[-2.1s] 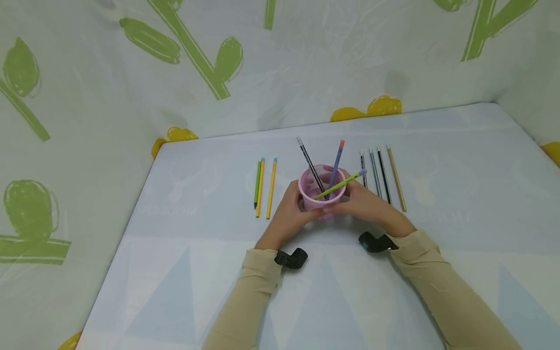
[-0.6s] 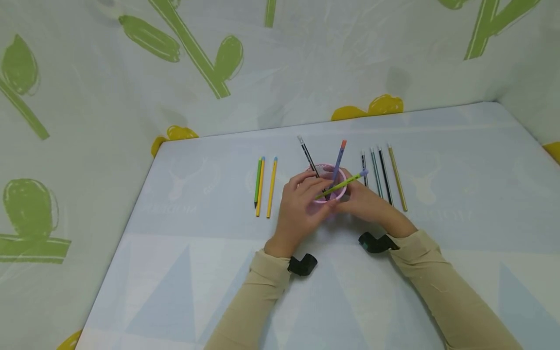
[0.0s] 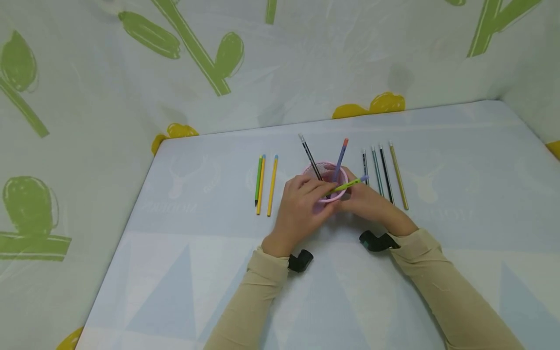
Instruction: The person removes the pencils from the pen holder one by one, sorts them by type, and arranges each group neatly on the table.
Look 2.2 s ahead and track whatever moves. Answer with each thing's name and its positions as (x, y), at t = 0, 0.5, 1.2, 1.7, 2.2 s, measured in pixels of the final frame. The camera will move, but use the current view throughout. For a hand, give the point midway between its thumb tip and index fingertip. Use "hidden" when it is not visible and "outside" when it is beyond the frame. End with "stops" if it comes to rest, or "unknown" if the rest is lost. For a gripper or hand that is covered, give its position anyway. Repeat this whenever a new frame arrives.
lime green pencil with purple cap: (343, 187) (335, 195) (330, 191) (289, 169) (247, 161)
left hand: (336, 195) (332, 200) (329, 197) (295, 168) (250, 154)

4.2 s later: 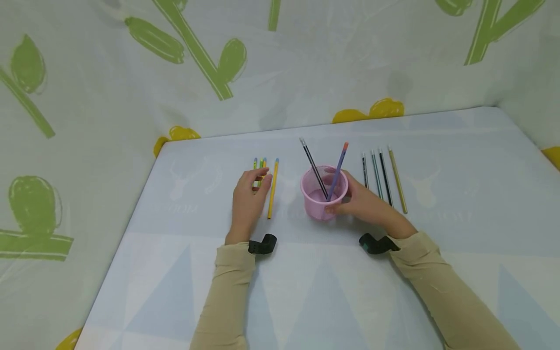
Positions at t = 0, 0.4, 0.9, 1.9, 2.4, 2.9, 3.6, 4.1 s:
black and white striped pencil: (315, 169) (315, 169) (315, 169) (315, 169) (315, 169) (315, 169) (310, 195) (328, 184)
left hand: (267, 173) (288, 176) (308, 183) (315, 192) (316, 194) stops
right hand: (324, 190) (323, 190) (324, 190) (328, 189) (346, 173) (326, 178) (308, 201) (324, 188)

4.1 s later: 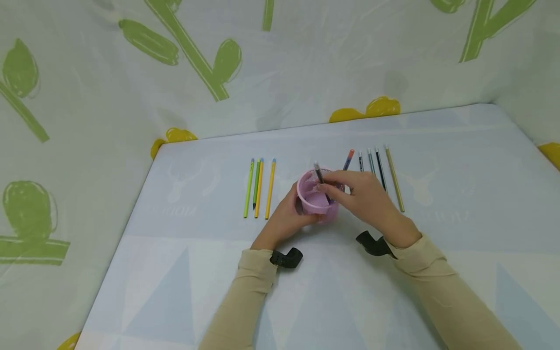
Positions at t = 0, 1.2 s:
black and white striped pencil: (323, 184) (404, 157)
right hand: (320, 188) (401, 145)

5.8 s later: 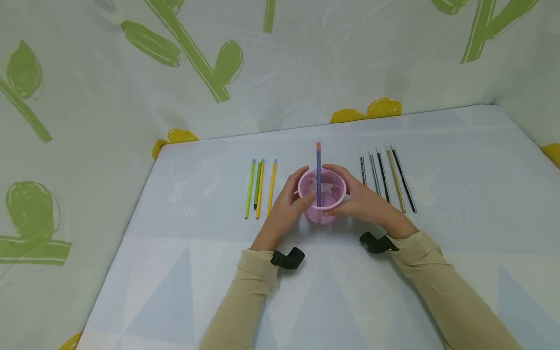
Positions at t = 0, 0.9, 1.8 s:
purple pencil with orange cap: (319, 175) (310, 174) (240, 166)
left hand: (311, 179) (318, 178) (233, 157)

